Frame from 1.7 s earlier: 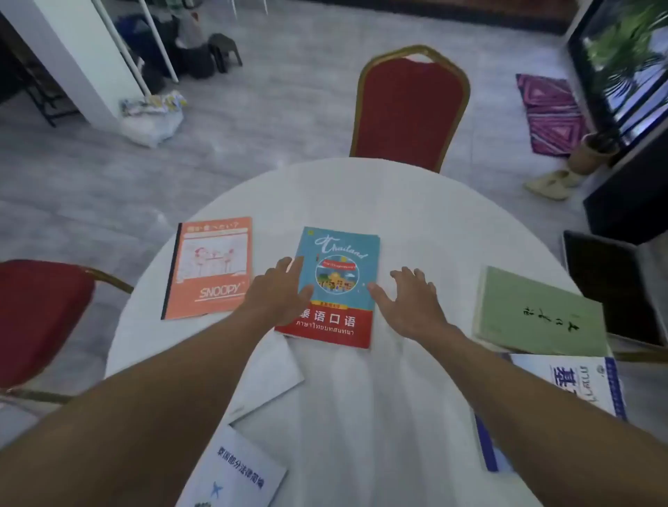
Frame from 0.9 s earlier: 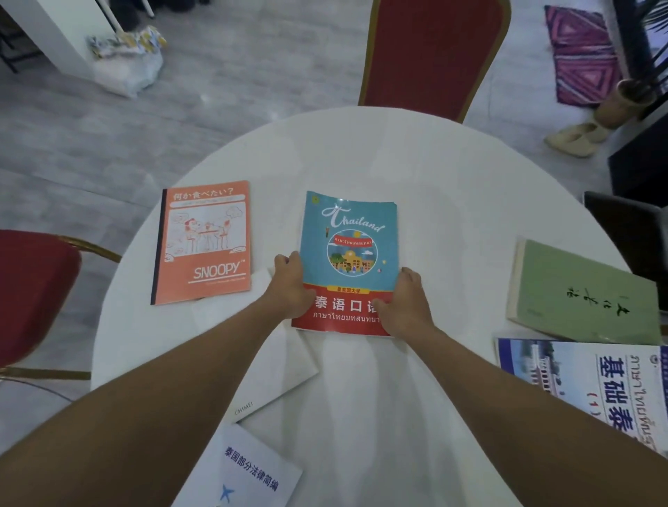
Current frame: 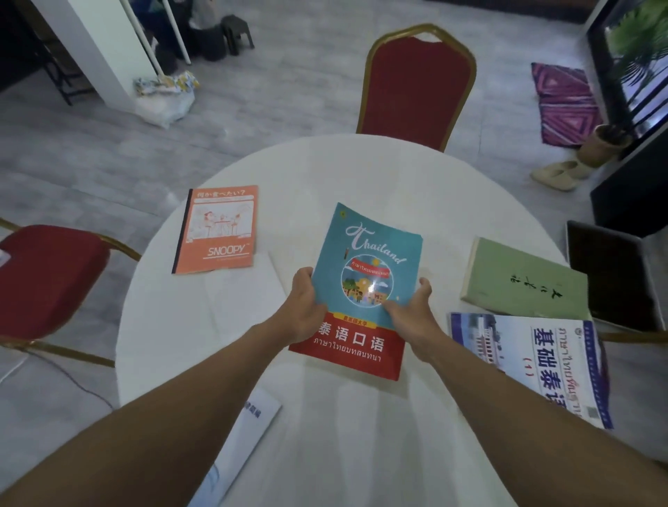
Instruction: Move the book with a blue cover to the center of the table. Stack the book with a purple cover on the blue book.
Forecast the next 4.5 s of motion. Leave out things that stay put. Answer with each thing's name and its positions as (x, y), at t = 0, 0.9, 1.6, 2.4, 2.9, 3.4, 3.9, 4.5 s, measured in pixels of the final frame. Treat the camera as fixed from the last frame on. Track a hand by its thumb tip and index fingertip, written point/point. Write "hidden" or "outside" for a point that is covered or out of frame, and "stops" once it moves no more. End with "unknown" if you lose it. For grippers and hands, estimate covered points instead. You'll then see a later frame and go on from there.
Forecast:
teal and red Thailand book: (362, 293) (376, 399) (374, 403) (374, 403) (374, 403) (374, 403) (374, 403) hidden
purple and white Thai textbook: (530, 364) (530, 364) (530, 364) (512, 367) (510, 367) (436, 358) (374, 389) (368, 384)
left hand: (342, 300)/(334, 272) (347, 424)/(324, 373) (388, 383)/(383, 333) (492, 344)/(488, 321) (490, 334)/(494, 328) (401, 349)/(409, 334) (342, 417)/(330, 396) (340, 411)/(326, 391)
right hand: (380, 298)/(408, 279) (411, 404)/(423, 372) (454, 384)/(473, 358) (550, 411)/(595, 416) (532, 402)/(586, 406) (482, 375)/(497, 364) (417, 389)/(412, 370) (409, 400)/(415, 367)

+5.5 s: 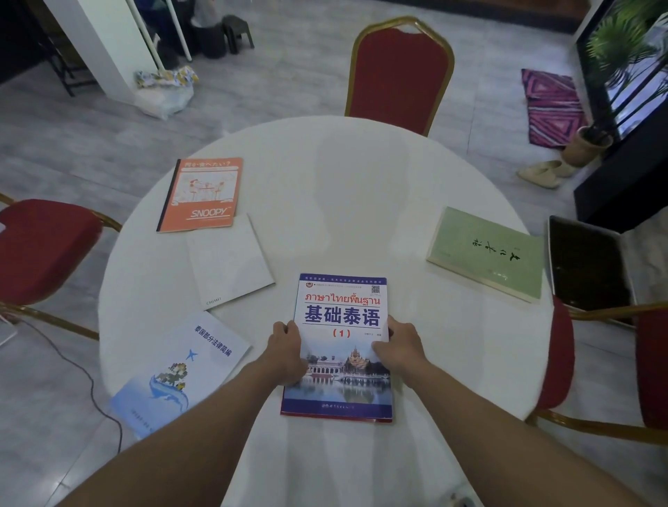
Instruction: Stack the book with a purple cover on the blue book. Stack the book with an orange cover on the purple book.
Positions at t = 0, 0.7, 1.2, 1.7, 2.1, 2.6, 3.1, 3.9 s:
purple and white Thai textbook: (339, 345) (339, 345) (339, 345) (343, 349) (358, 354) stops
orange Snoopy notebook: (202, 193) (202, 193) (202, 193) (202, 193) (202, 193) (211, 202) (213, 205) (292, 240)
left hand: (306, 357)/(295, 326) (315, 355)/(297, 320) (315, 354)/(295, 320) (291, 322)/(281, 302) (239, 262)/(226, 247) (177, 217)/(167, 216) (174, 224)/(166, 216) (248, 254)/(246, 240)
right hand: (370, 344)/(373, 325) (373, 342)/(373, 321) (371, 342)/(371, 321) (367, 317)/(382, 298) (330, 259)/(345, 242) (226, 207)/(243, 200) (226, 212)/(230, 205) (316, 273)/(322, 241)

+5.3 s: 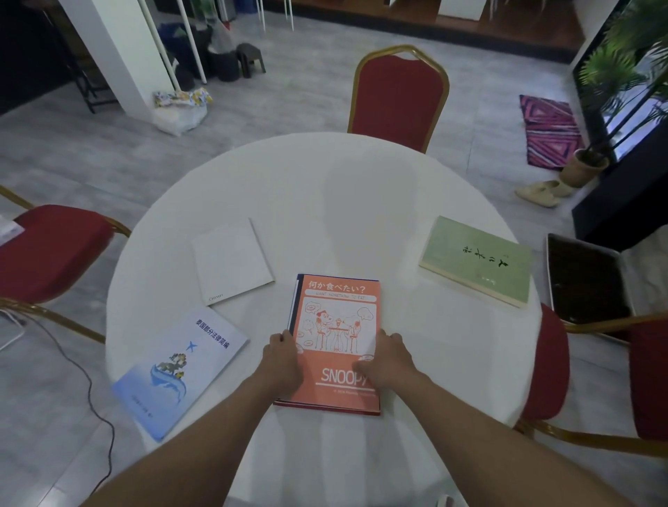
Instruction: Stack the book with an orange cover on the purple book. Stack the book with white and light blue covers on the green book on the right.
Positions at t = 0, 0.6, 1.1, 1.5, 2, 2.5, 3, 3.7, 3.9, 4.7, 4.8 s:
plain white book: (232, 260) (232, 260) (232, 260) (232, 260) (232, 260) (228, 259) (285, 237) (436, 246) (458, 254) (486, 257) (484, 255)
white and light blue booklet: (179, 369) (179, 369) (179, 369) (179, 369) (179, 369) (191, 374) (204, 326) (329, 273) (353, 275) (402, 268) (403, 266)
left hand: (300, 356)/(291, 336) (297, 354)/(291, 339) (290, 354)/(282, 336) (225, 345)/(211, 328) (204, 344)/(176, 326) (189, 337)/(180, 331) (192, 285)/(191, 272) (337, 226)/(338, 226) (363, 232)/(365, 233) (415, 236)/(414, 237) (416, 235)/(416, 237)
right hand: (350, 362)/(371, 339) (353, 361)/(372, 339) (351, 356)/(376, 317) (309, 312)/(327, 281) (244, 289)/(266, 275) (253, 281)/(260, 280) (309, 262)/(308, 247) (460, 273)/(465, 251) (488, 277)/(491, 256) (495, 251)/(525, 249) (487, 249)/(519, 244)

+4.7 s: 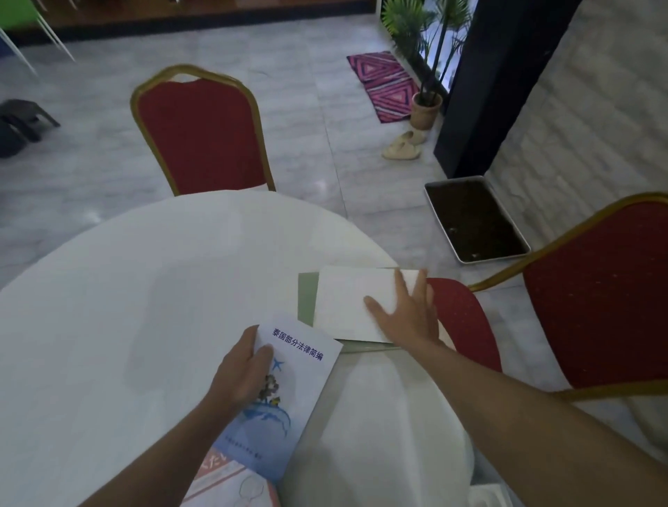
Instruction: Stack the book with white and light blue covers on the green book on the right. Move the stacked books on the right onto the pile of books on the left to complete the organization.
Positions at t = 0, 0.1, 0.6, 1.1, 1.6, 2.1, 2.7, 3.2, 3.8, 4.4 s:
orange Snoopy notebook: (228, 487) (228, 487) (228, 487) (228, 487) (228, 487) (228, 487) (228, 487) (228, 487) outside (169, 473)
green book with calligraphy: (308, 300) (308, 300) (308, 300) (308, 300) (308, 300) (353, 351) (315, 380) (293, 376) stops
plain white book: (365, 304) (362, 305) (357, 300) (401, 275) hidden hidden hidden hidden hidden hidden
white and light blue booklet: (271, 394) (271, 392) (289, 364) (348, 321) (359, 307) (355, 311) (345, 329) stops
left hand: (266, 348)/(271, 339) (266, 346)/(272, 340) (290, 319)/(302, 314) (308, 306)/(299, 304) (319, 306)/(310, 289) (317, 312)/(302, 315) (274, 356)/(246, 361) (172, 498)/(140, 491) outside outside/(64, 475)
right hand: (370, 297)/(401, 272) (362, 301)/(392, 270) (361, 285)/(361, 284) (392, 291)/(383, 289) (405, 303)/(403, 299) (400, 304)/(407, 311) (366, 307)/(381, 291) (270, 428)/(289, 405) (236, 505)/(265, 471) (185, 464)/(174, 441)

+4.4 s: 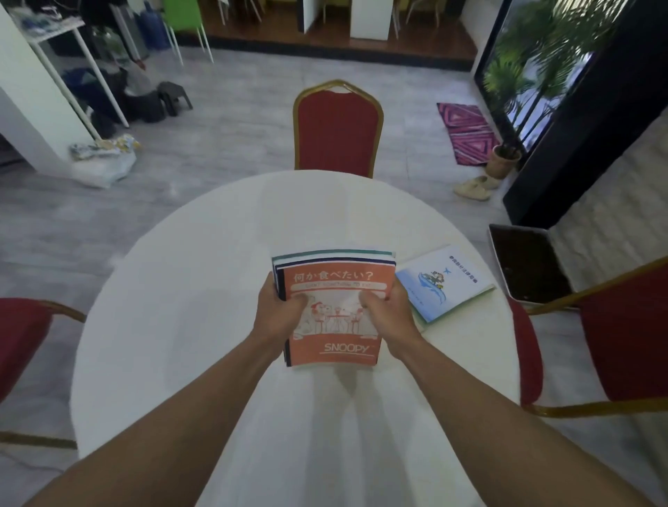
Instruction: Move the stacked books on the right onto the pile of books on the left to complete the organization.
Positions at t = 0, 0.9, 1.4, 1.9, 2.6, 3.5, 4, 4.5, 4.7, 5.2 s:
orange Snoopy notebook: (335, 312) (335, 323) (334, 324) (332, 315) (323, 300) (312, 277) stops
green book with calligraphy: (400, 297) (400, 297) (400, 297) (400, 297) (400, 297) (400, 297) hidden hidden hidden (422, 328)
white and light blue booklet: (441, 282) (441, 282) (441, 282) (441, 282) (441, 282) (441, 282) (441, 282) (441, 282) (441, 286) (434, 294)
left hand: (304, 298)/(304, 277) (300, 322)/(293, 300) (296, 327)/(292, 305) (297, 321)/(290, 304) (293, 296)/(275, 282) (288, 273)/(275, 269) (303, 261)/(288, 249) (403, 263)/(390, 254) (418, 271)/(402, 267) (420, 285)/(395, 290)
right hand: (364, 296)/(362, 280) (360, 323)/(369, 308) (361, 327)/(368, 313) (359, 318)/(367, 306) (350, 294)/(348, 289) (336, 267)/(343, 264) (355, 259)/(369, 256) (456, 281)/(483, 286) (455, 291)/(472, 307) (452, 290)/(464, 305)

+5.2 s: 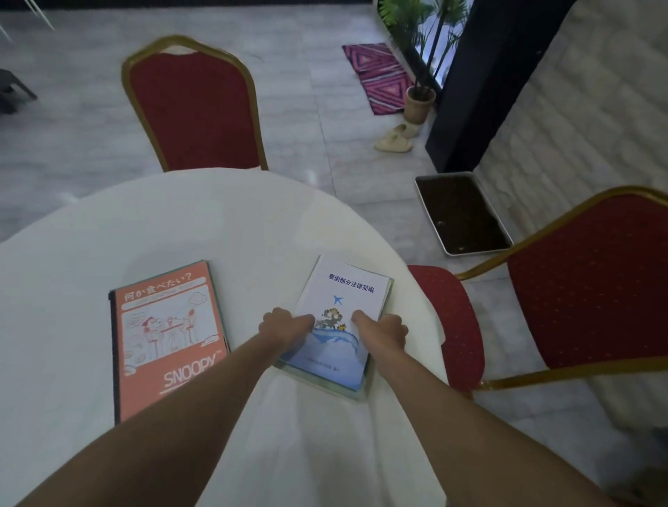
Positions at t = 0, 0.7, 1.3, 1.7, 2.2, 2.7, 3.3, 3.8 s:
green book with calligraphy: (322, 384) (313, 262) (319, 299) (316, 298) (298, 259) hidden hidden hidden
white and light blue booklet: (336, 323) (318, 319) (322, 346) (319, 346) (304, 334) (206, 337) (168, 343) (166, 343)
left hand: (312, 322)/(291, 326) (286, 340)/(281, 308) (286, 351)/(279, 312) (283, 350)/(282, 311) (262, 345)/(257, 316) (159, 340)/(149, 332) (127, 356)/(121, 357) (119, 354)/(127, 354)
right hand: (356, 313)/(377, 324) (337, 316)/(345, 286) (349, 339)/(355, 305) (341, 346)/(346, 307) (321, 333)/(335, 303) (224, 316)/(236, 309) (187, 323)/(211, 318) (187, 321)/(217, 304)

